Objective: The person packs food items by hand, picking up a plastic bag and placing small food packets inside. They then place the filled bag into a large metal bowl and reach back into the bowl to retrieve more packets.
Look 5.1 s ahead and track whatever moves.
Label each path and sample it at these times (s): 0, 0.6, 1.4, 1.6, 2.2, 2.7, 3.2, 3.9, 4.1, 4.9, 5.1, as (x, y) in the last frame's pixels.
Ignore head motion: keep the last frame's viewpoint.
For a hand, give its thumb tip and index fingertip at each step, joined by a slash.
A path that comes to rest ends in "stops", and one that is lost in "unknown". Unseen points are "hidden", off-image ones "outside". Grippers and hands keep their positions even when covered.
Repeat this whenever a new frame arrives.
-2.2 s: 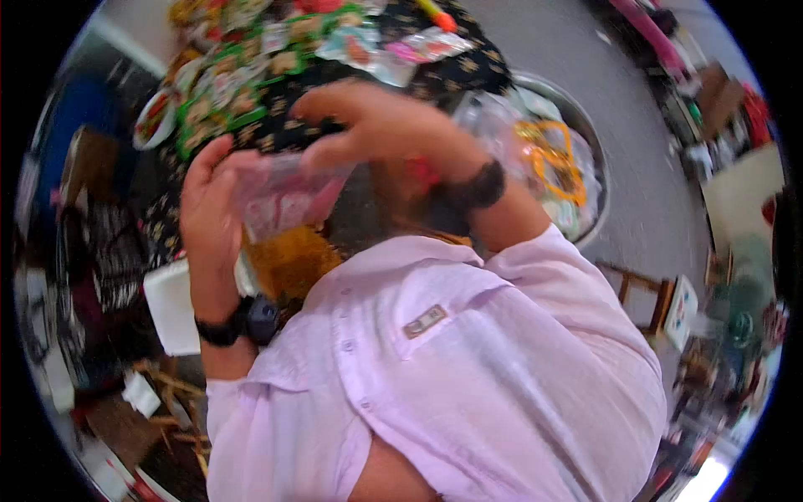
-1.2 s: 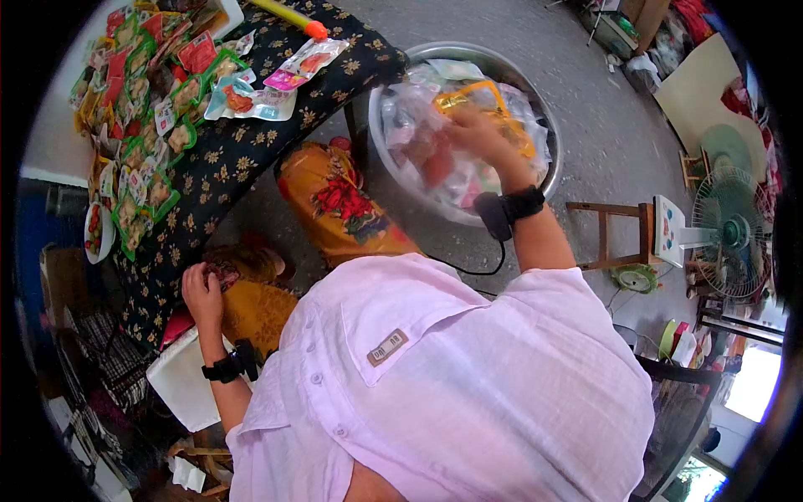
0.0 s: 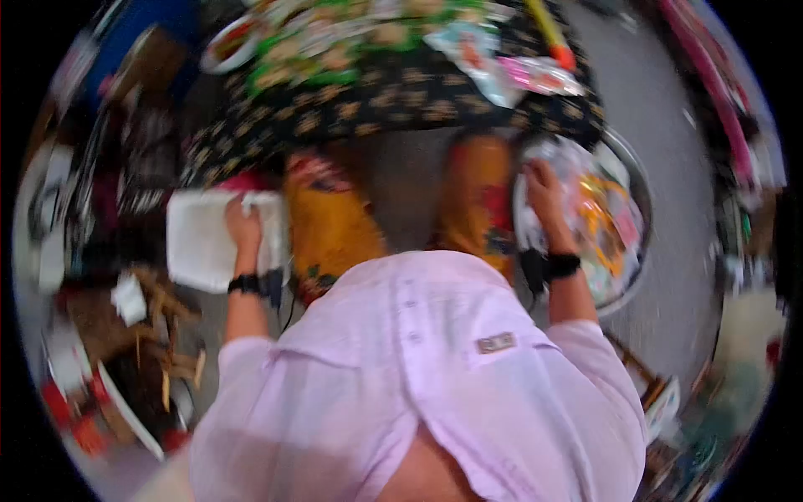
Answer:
clear zip bag: hidden hidden hidden (237, 233) (291, 191) (302, 188) (308, 185) (286, 151) (264, 143) (262, 134) (266, 131)
green snack packet: (334, 65) (334, 65) (334, 65) (334, 65) (334, 65) (334, 65) (334, 65) (334, 65) (334, 65) (329, 81) (333, 91)
left hand: (252, 204)/(242, 194) (256, 245)/(246, 243) (240, 245)/(241, 248) (230, 235)/(237, 236) (316, 184)/(321, 186) (335, 193)/(330, 188) (321, 188)/(320, 188) (282, 177)/(277, 163) (270, 160)/(265, 146) (298, 121)/(294, 112) (310, 122)/(307, 116)
right hand: (527, 170)/(526, 163) (458, 170)/(457, 160) (447, 169)/(445, 162) (438, 166)/(436, 158) (321, 186)/(322, 181) (336, 181)/(332, 183) (345, 185)/(342, 185) (335, 160)/(335, 160) (343, 127)/(345, 118) (325, 95)/(339, 85) (338, 82)/(352, 65)

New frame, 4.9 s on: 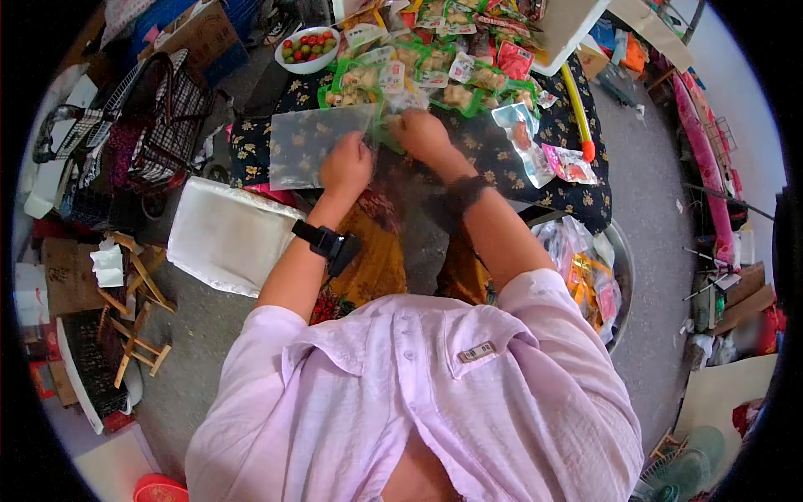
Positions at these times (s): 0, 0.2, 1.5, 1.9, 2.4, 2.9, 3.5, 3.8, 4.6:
clear zip bag: (320, 146) (324, 144) (354, 141) (366, 140) (377, 141) (382, 140) (390, 142) (377, 138) (386, 141)
green snack packet: (398, 118) (403, 129) (444, 144) (440, 144) (397, 140) (398, 139) (395, 135) (388, 133) (397, 135)
green snack packet: (370, 78) (370, 78) (370, 78) (370, 78) (370, 78) (370, 78) (376, 72) (446, 145) (463, 167)
left hand: (363, 146)/(361, 136) (373, 151)/(371, 144) (405, 147)/(404, 137) (414, 151)/(415, 138) (422, 156)/(428, 141) (415, 122)/(408, 105) (384, 68)/(381, 61) (458, 166)/(464, 155) (422, 162)/(414, 161)
right hand: (392, 130)/(404, 125) (411, 123)/(425, 111) (460, 143)/(457, 133) (449, 141)/(441, 141) (429, 146)/(423, 148) (454, 142)/(453, 136) (457, 142)/(455, 138) (492, 138)/(471, 136) (483, 174)/(480, 163)

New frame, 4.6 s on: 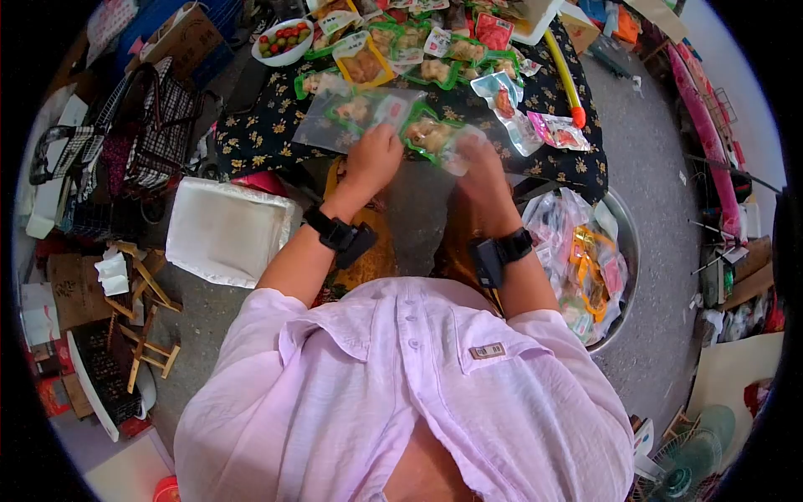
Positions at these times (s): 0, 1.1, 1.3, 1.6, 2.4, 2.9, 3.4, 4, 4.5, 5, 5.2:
clear zip bag: (355, 118) (358, 124) (358, 124) (362, 124) (455, 222) (585, 230) (588, 266) (575, 252) hidden hidden hidden
green snack packet: (442, 139) (364, 127) (358, 127) (358, 125) (445, 224) (579, 234) (583, 270) hidden hidden hidden hidden
left hand: (397, 137)/(390, 137) (399, 154)/(394, 148) (397, 171)/(395, 153) (379, 160)/(387, 144) (405, 190)/(421, 185) (370, 187)/(371, 181) (362, 200)/(364, 189) (321, 197)/(317, 189) (258, 244)/(248, 241) (256, 237)/(255, 239) (252, 236)/(250, 239)
right hand: (461, 143)/(457, 132) (394, 153)/(390, 143) (408, 161)/(403, 149) (431, 122)/(434, 105) (465, 208)/(462, 196) (600, 240)/(600, 238) (608, 265)/(605, 268) (561, 231)/(562, 226) (475, 203)/(474, 195) (468, 202)/(468, 194) (466, 201)/(466, 194)

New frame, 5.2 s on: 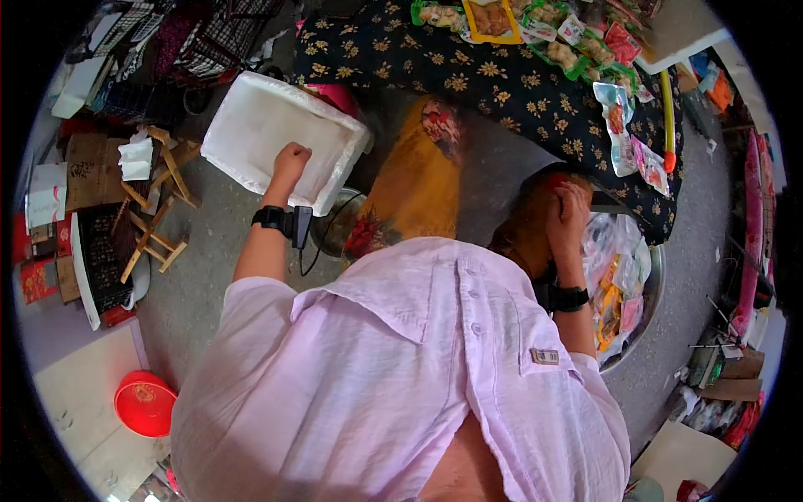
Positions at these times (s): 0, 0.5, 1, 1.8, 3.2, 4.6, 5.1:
frosted zip bag: (299, 157) (407, 130) (436, 131) (412, 43) (417, 48) (417, 47) (431, 57)
yellow snack packet: (491, 19) (491, 19) (491, 19) (492, 11) (576, 116) (615, 112) (615, 112)
green snack packet: (558, 54) (558, 54) (558, 54) (558, 54) (558, 54) (568, 52) (522, 70)
left hand: (308, 150)/(305, 153) (434, 141)/(431, 144) (434, 121)/(428, 121) (464, 70)/(461, 64) (465, 70)/(465, 59) (469, 72)/(466, 62) (483, 75)/(479, 62)
right hand: (557, 197)/(559, 189) (476, 136)/(471, 138) (481, 131)/(476, 136) (510, 8)/(524, 4) (593, 115)/(594, 113) (579, 51)/(573, 40) (531, 70)/(524, 66)

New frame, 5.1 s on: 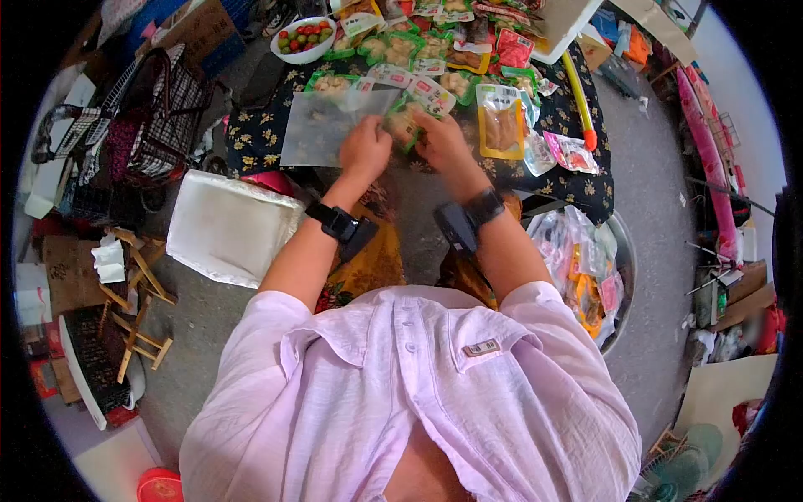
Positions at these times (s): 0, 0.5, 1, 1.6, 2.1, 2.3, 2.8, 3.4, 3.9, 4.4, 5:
frosted zip bag: (336, 128) (344, 131) (345, 129) (356, 131) (363, 123) (363, 124) (365, 126) (366, 125) (371, 133) (365, 124) (365, 123)
green snack packet: (417, 113) (417, 110) (417, 115) (381, 126) (388, 123) stops
green snack packet: (336, 85) (336, 85) (336, 85) (336, 85) (336, 85) (336, 85) (337, 86) (330, 62) (401, 116) (473, 154) (438, 148)
left hand: (381, 131)/(377, 120) (386, 130)/(379, 117) (389, 132)/(387, 122) (401, 146)/(402, 135) (407, 149)/(410, 139) (414, 147)/(414, 136) (316, 79)/(303, 71) (298, 51)/(293, 47) (364, 102)/(363, 96) (409, 163)/(398, 153) (400, 140)/(395, 140)
right hand: (420, 112)/(415, 110) (410, 124)/(416, 114) (432, 123)/(428, 123) (409, 144)/(409, 144) (414, 143)/(411, 146) (410, 138)/(404, 139) (423, 134)/(416, 128) (427, 130)/(427, 126) (450, 115)/(438, 109) (500, 162)/(497, 151) (461, 147)/(455, 141)

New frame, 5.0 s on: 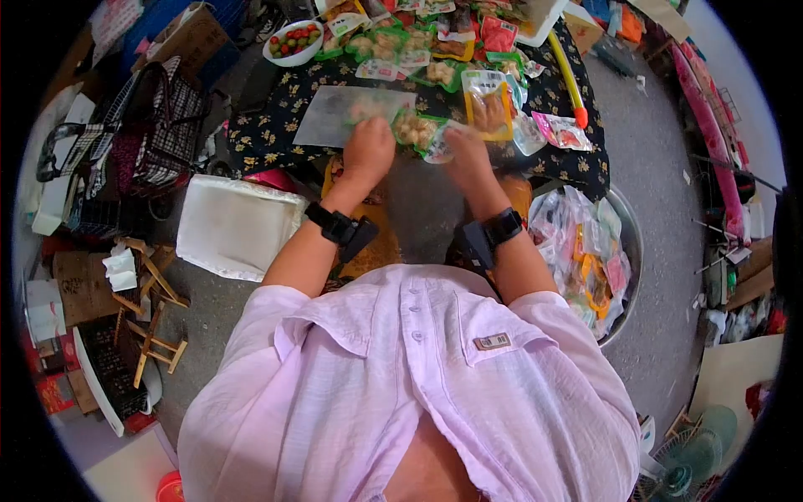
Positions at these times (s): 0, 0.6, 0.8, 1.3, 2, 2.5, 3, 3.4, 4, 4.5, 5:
frosted zip bag: (354, 117) (350, 118) (352, 118) (354, 120) (348, 109) (385, 129) (429, 167) (505, 220) (579, 278) (579, 289) hidden
green snack packet: (427, 134) (383, 135) (375, 132) (355, 129) (367, 137) (382, 147) (445, 183) (533, 238) (573, 286) hidden hidden
left hand: (388, 130)/(384, 130) (388, 150)/(384, 150) (387, 151)/(384, 152) (381, 168)/(378, 156) (338, 130)/(336, 121) (324, 96)/(328, 88) (398, 145)/(404, 139) (424, 178)/(433, 177) (374, 188)/(373, 187) (370, 187)/(370, 187) (279, 183)/(279, 180)
right hand: (447, 132)/(441, 127) (409, 134)/(412, 140) (406, 130)/(406, 138) (405, 139)/(403, 132) (418, 113)/(411, 106) (466, 93)/(462, 87) (477, 170)/(476, 136) (527, 218)/(531, 214) (595, 284)/(592, 286) (598, 285)/(597, 287) (543, 218)/(545, 210)

